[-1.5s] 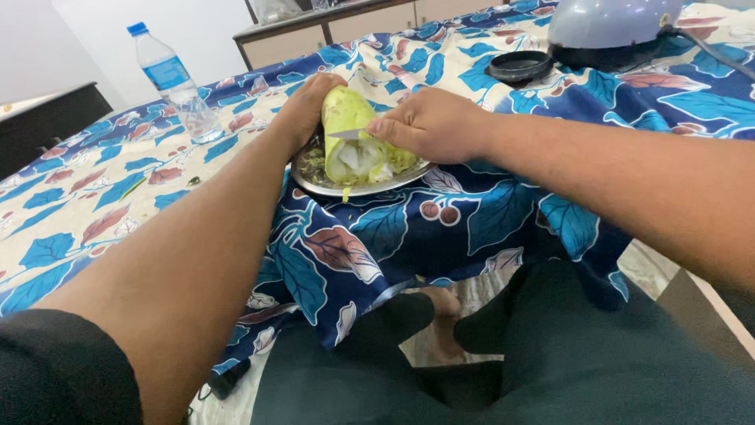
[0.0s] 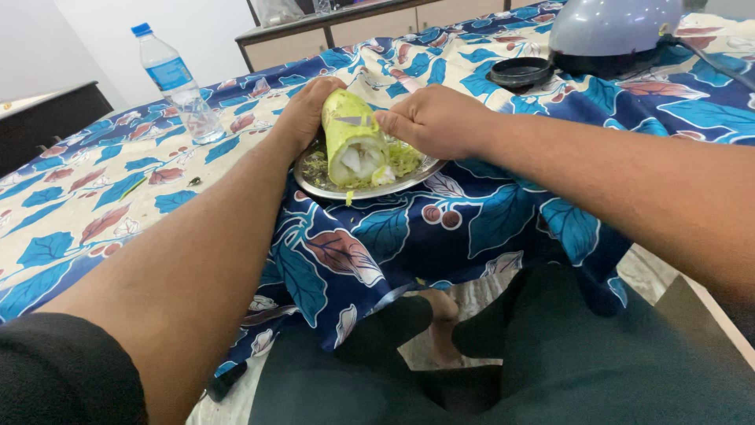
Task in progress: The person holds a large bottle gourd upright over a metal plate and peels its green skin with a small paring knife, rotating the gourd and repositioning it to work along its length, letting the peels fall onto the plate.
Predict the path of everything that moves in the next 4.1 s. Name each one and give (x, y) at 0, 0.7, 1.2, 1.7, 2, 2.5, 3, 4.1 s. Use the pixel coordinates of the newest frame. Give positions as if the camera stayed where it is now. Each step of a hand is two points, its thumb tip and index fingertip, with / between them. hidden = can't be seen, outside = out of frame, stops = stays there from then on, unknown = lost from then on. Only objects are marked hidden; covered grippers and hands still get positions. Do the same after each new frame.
pale green bottle gourd: (352, 133) (356, 134) (357, 132) (356, 133) (357, 133) (356, 135) (350, 133) (318, 93)
small paring knife: (361, 120) (363, 117) (367, 102) (359, 106) (361, 106) (359, 120) (360, 121) (371, 48)
left hand: (333, 82)/(346, 88) (334, 82)/(348, 89) (336, 80)/(348, 89) (336, 78)/(348, 87) (337, 82)/(349, 92) (334, 83)/(348, 90) (322, 81)/(332, 86) (253, 70)/(259, 77)
right hand: (378, 120)/(393, 137) (384, 119)/(405, 137) (379, 105)/(398, 126) (372, 110)/(389, 129) (372, 110)/(388, 126) (374, 122)/(383, 135) (374, 117)/(388, 135) (345, 66)/(400, 89)

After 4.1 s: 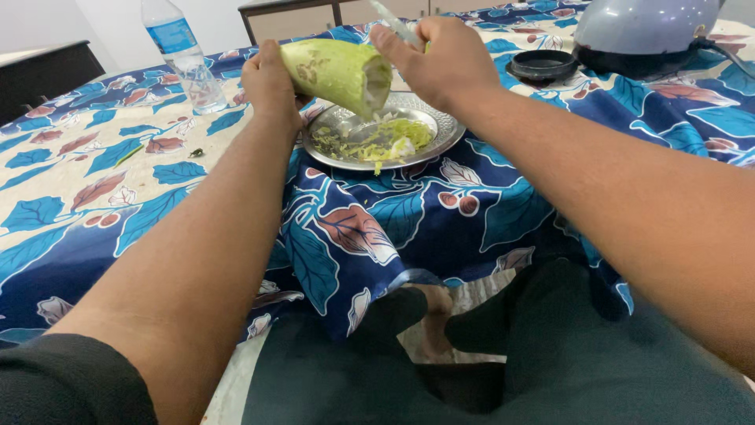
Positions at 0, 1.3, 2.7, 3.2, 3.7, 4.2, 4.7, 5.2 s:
pale green bottle gourd: (334, 72) (326, 69) (334, 79) (338, 93) (340, 87) (324, 83) (320, 94) (347, 80)
small paring knife: (401, 28) (411, 110) (429, 68) (409, 59) (392, 90) (395, 76) (382, 102) (396, 87)
left hand: (269, 42)/(275, 50) (262, 56)/(278, 73) (271, 58)/(289, 66) (278, 53)/(298, 54) (274, 46)/(302, 43) (247, 51)/(275, 40) (246, 51)/(270, 51) (288, 31)/(334, 37)
right hand: (372, 45)/(426, 75) (405, 162)/(418, 139) (432, 87)/(436, 79) (413, 64)/(434, 99) (362, 111)/(403, 94) (391, 86)/(402, 87) (366, 120)/(377, 82) (371, 107)/(402, 103)

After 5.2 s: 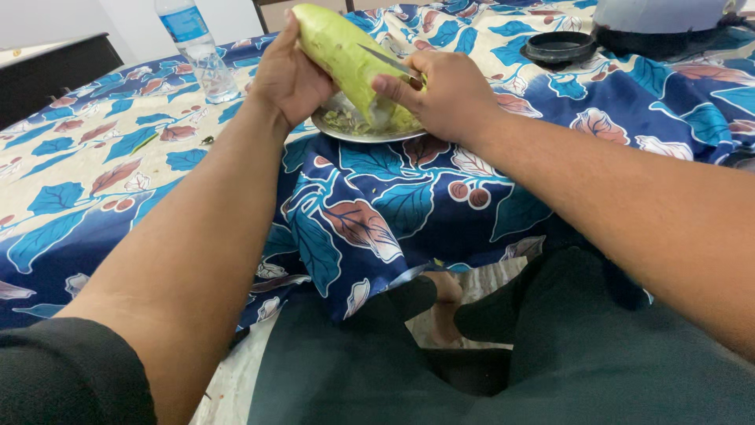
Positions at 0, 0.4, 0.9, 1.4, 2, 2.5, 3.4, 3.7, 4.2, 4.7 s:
pale green bottle gourd: (348, 63) (355, 66) (352, 68) (347, 63) (353, 77) (370, 78) (376, 91) (377, 87) (397, 74) (386, 69)
small paring knife: (399, 67) (388, 82) (390, 71) (400, 45) (384, 37) (398, 30) (405, 27) (409, 23) (416, 20) (404, 33)
left hand: (286, 11)/(334, 17) (313, 10)/(345, 33) (321, 12)/(342, 36) (306, 0)/(337, 28) (337, 15)/(363, 45) (374, 25)/(384, 34) (393, 46)/(398, 43) (391, 33)/(386, 42) (410, 112)/(365, 77) (382, 67)/(364, 53)
right hand: (373, 89)/(405, 84) (368, 99)/(376, 47) (378, 84)/(394, 73) (414, 49)/(418, 78) (398, 40)/(402, 59) (405, 28)/(412, 53) (420, 35)/(420, 44) (423, 31)/(429, 51) (432, 32)/(433, 46) (418, 42)/(425, 51)

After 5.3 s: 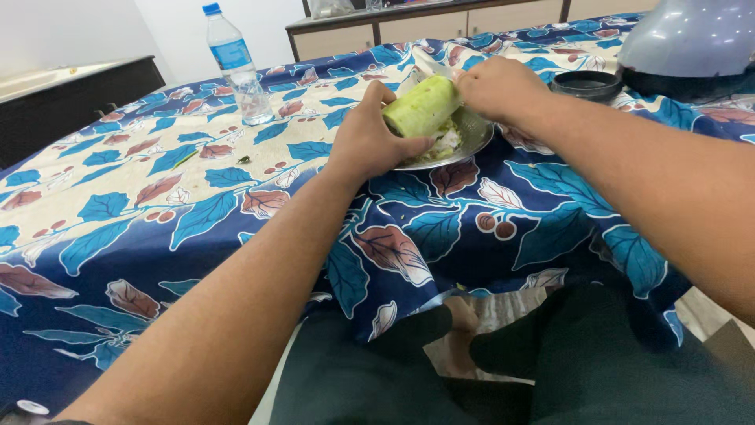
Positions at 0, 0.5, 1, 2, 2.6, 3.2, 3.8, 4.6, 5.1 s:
small paring knife: (441, 70) (439, 80) (448, 79) (432, 90) (448, 72) (453, 83) (446, 82) (403, 107) (429, 90)
right hand: (459, 77)/(466, 90) (455, 85)/(467, 100) (464, 91)/(478, 110) (454, 88)/(467, 99) (460, 94)/(475, 102) (458, 88)/(476, 110) (445, 99)/(457, 106) (432, 113)/(447, 131) (431, 101)/(448, 125)

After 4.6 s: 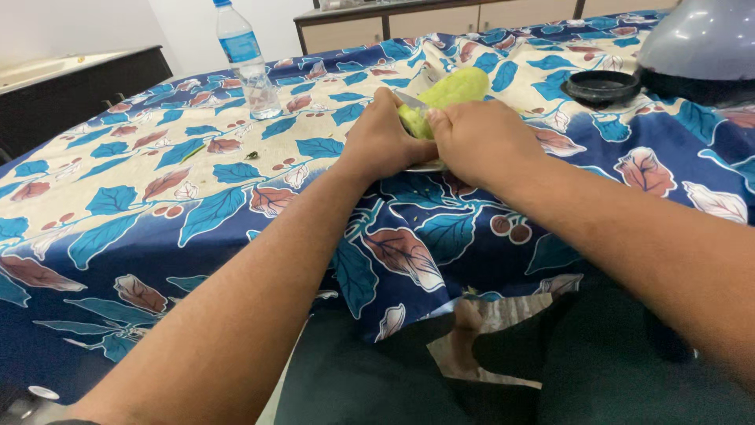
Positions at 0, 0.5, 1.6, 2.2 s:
small paring knife: (416, 104) (443, 86) (445, 93) (441, 92)
left hand: (440, 150)/(395, 110) (436, 148)/(391, 108) (428, 153)/(411, 121) (429, 145)/(410, 127)

